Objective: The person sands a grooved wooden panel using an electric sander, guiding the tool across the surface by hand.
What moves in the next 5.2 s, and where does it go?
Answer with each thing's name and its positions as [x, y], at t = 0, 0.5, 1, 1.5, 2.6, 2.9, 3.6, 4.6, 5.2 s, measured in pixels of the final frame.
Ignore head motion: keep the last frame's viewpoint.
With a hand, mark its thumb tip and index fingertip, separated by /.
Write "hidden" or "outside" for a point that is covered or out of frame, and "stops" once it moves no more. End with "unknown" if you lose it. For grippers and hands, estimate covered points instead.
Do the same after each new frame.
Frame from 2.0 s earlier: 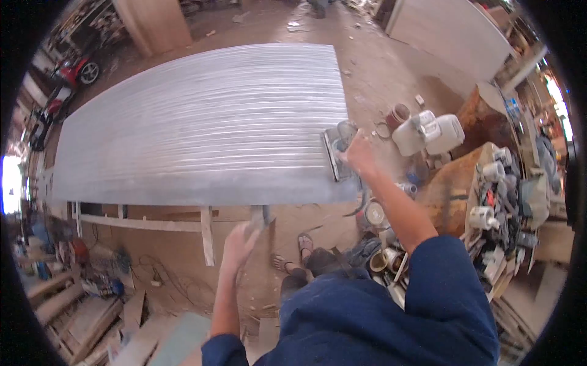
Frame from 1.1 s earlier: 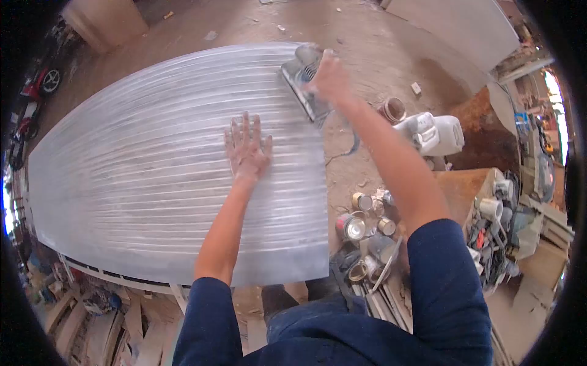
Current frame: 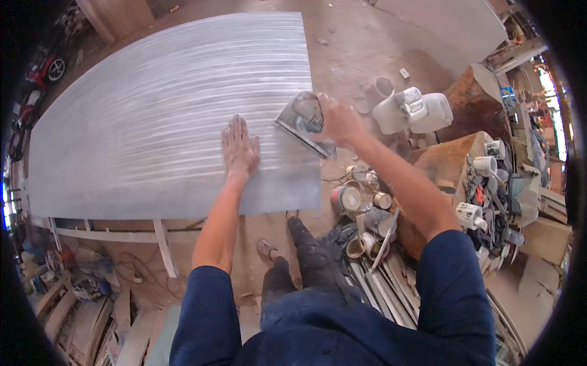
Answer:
grey corded electric sander: [305, 122] [295, 140] [284, 29] [299, 5] [221, 144] [146, 165] [281, 140] [102, 175] [149, 162]
left hand: [255, 138]/[241, 118] [263, 168]/[249, 145] [286, 58]/[260, 37] [304, 14]/[290, 1] [236, 159]/[225, 134] [154, 172]/[142, 162] [288, 148]/[278, 130] [102, 180]/[106, 172] [220, 319]/[223, 317]
right hand: [314, 135]/[323, 99] [296, 152]/[314, 116] [283, 32]/[299, 13] [295, 5]/outside [215, 155]/[239, 125] [144, 180]/[142, 153] [280, 154]/[300, 122] [100, 192]/[107, 164] [143, 174]/[163, 145]

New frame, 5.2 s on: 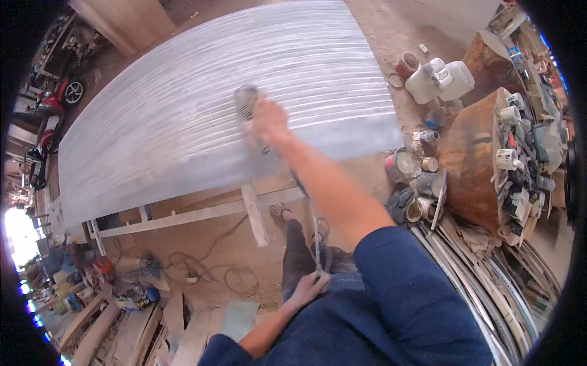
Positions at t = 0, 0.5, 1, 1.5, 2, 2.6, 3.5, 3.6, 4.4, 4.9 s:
grey corded electric sander: [250, 112] [360, 107] [248, 108] [239, 102] [365, 92] [269, 85] [117, 151] [106, 157] [148, 134] [248, 98]
left hand: [325, 276]/[325, 276] [161, 318]/[161, 317] [95, 250]/[98, 253] [145, 165]/[134, 168] [140, 174]/[128, 175] [188, 149]/[170, 128] [121, 153]/[125, 146] [107, 156]/[114, 152] [155, 143]/[155, 130] [253, 112]/[245, 89]
right hand: [244, 124]/[266, 96] [351, 95]/[381, 93] [235, 110]/[270, 86] [232, 109]/[263, 86] [360, 86]/[388, 84] [263, 88]/[290, 75] [108, 164]/[115, 142] [97, 171]/[105, 150] [138, 145]/[153, 122] [235, 100]/[262, 90]

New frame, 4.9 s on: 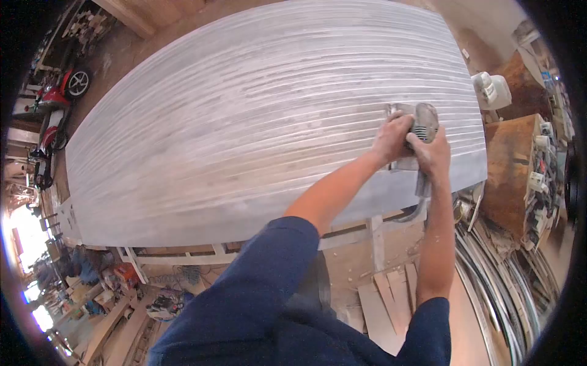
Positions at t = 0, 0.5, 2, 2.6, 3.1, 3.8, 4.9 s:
grey corded electric sander: [415, 134] [290, 143] [155, 185] [352, 152] [251, 181] [111, 204] [203, 173]
left hand: [415, 148]/[412, 120] [301, 159]/[286, 128] [166, 195]/[160, 178] [354, 160]/[348, 140] [260, 194]/[247, 171] [114, 206]/[120, 198] [213, 182]/[205, 158]
right hand: [409, 135]/[430, 128] [277, 151]/[307, 134] [146, 206]/[159, 171] [340, 158]/[375, 138] [235, 194]/[262, 176] [104, 224]/[104, 200] [181, 191]/[206, 163]

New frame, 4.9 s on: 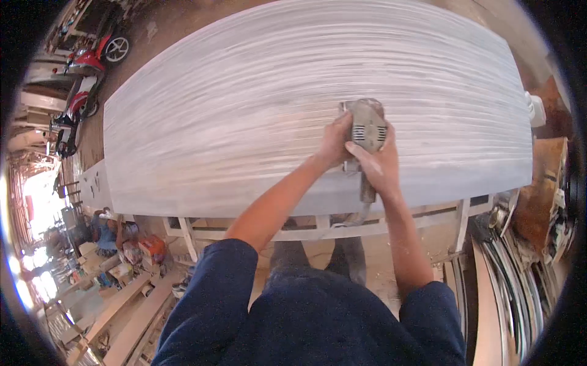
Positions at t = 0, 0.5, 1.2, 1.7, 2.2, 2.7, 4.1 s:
grey corded electric sander: [365, 131] [467, 149] [208, 154] [165, 168] [161, 96] [167, 128] [485, 84]
left hand: [363, 143]/[359, 117] [462, 162]/[464, 142] [217, 161]/[208, 146] [170, 173]/[172, 166] [161, 98]/[172, 92] [160, 131]/[167, 125] [474, 115]/[474, 89]
right hand: [351, 143]/[377, 120] [460, 154]/[479, 145] [208, 170]/[217, 138] [156, 186]/[159, 159] [151, 111]/[163, 85] [150, 144]/[160, 117] [482, 91]/[498, 85]

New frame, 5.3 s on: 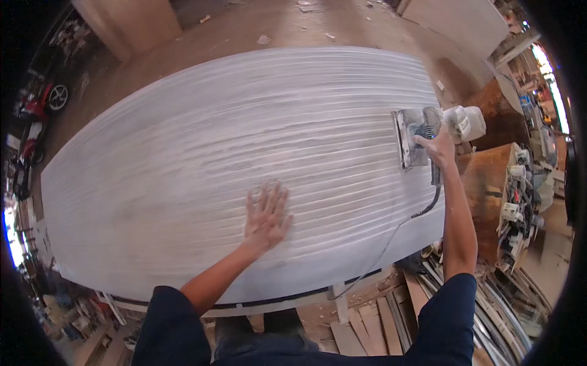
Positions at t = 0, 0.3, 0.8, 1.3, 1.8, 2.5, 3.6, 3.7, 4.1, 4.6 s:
grey corded electric sander: [418, 136] [336, 140] [154, 176] [81, 194] [70, 181] [153, 127] [422, 102] [431, 104] [431, 87] [338, 71]
left hand: [290, 216]/[284, 189] [289, 218]/[278, 188] [141, 250]/[127, 235] [113, 246]/[102, 236] [115, 247]/[105, 236] [132, 237]/[120, 225] [220, 149]/[206, 131] stops
right hand: [418, 136]/[438, 124] [331, 146]/[359, 122] [152, 185]/[162, 151] [84, 201]/[78, 173] [71, 184]/[69, 167] [148, 127]/[163, 102] [419, 92]/[440, 95] [430, 94]/[448, 98] [427, 81]/[442, 82] [335, 69]/[363, 55]

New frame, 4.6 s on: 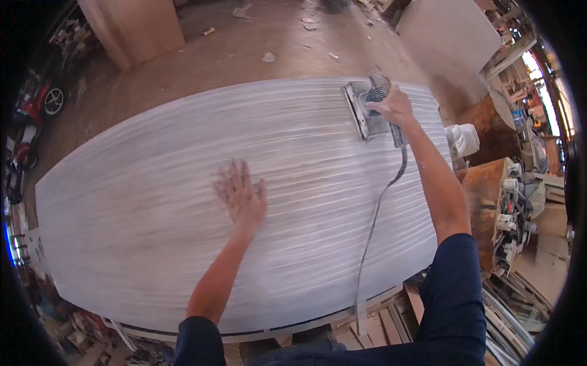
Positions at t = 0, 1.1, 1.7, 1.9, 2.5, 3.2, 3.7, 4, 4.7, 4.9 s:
grey corded electric sander: [370, 107] [86, 157] [65, 149] [86, 137] [181, 94] [340, 76] [403, 84] [427, 94] [428, 109] [396, 101]
left hand: [260, 181]/[241, 161] [100, 242]/[89, 234] [100, 243]/[89, 233] [101, 244]/[90, 235] [136, 240]/[121, 227] [223, 199]/[209, 178] [218, 201]/[205, 180] [223, 198]/[209, 179] stops
right hand: [369, 106]/[392, 93] [84, 163]/[87, 135] [64, 155]/[66, 135] [81, 140]/[87, 116] [171, 89]/[190, 68] [334, 69]/[357, 60] [400, 73]/[419, 73] [428, 85]/[440, 85] [426, 103]/[438, 106] [392, 95]/[413, 88]

